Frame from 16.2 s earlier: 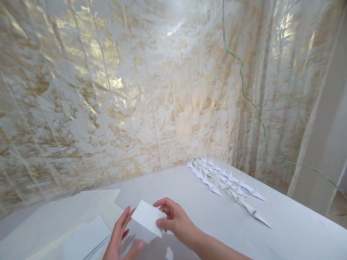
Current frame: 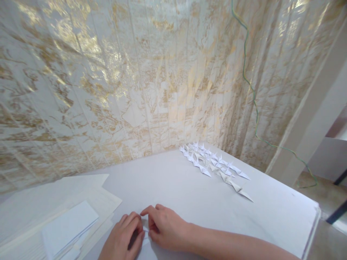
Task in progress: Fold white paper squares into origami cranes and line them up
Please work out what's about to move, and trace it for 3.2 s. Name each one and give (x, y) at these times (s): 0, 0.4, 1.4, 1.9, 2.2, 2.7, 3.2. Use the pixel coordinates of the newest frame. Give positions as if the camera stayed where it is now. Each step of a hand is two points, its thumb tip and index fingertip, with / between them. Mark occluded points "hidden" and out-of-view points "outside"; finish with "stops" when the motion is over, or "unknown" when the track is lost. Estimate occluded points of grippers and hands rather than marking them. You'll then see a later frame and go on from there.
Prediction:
left hand: (143, 230)/(141, 239) (144, 229)/(144, 235) (142, 230)/(144, 230) (140, 233)/(145, 233) (140, 232)/(144, 233) (140, 232)/(145, 234) (142, 231)/(144, 231)
right hand: (154, 232)/(141, 217) (153, 232)/(141, 217) (151, 235)/(140, 217) (146, 238)/(140, 223) (154, 234)/(139, 217) (161, 234)/(144, 215) (156, 236)/(140, 216)

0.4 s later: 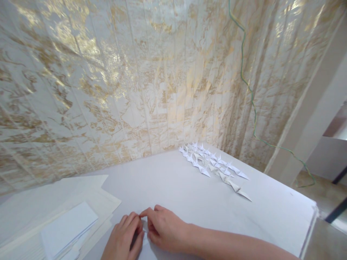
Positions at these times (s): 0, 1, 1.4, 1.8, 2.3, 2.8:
right hand: (153, 233)/(140, 218) (150, 235)/(139, 218) (146, 238)/(139, 224) (153, 235)/(138, 217) (160, 234)/(143, 216) (155, 236)/(139, 217)

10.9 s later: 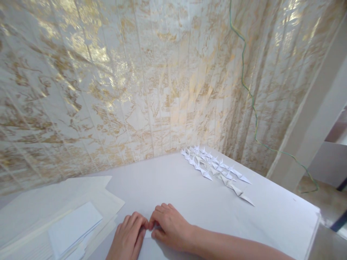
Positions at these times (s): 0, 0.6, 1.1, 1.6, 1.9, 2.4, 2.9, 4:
left hand: (145, 229)/(147, 234) (145, 230)/(147, 234) (146, 234)/(150, 235) (145, 236)/(149, 233) (146, 240)/(147, 230) (147, 231)/(143, 245) (146, 230)/(145, 241) (138, 234)/(144, 223)
right hand: (153, 234)/(152, 229) (153, 244)/(153, 246) (168, 233)/(165, 246) (155, 240)/(150, 235) (156, 233)/(151, 233) (153, 232)/(152, 232) (150, 232)/(150, 229) (159, 233)/(148, 225)

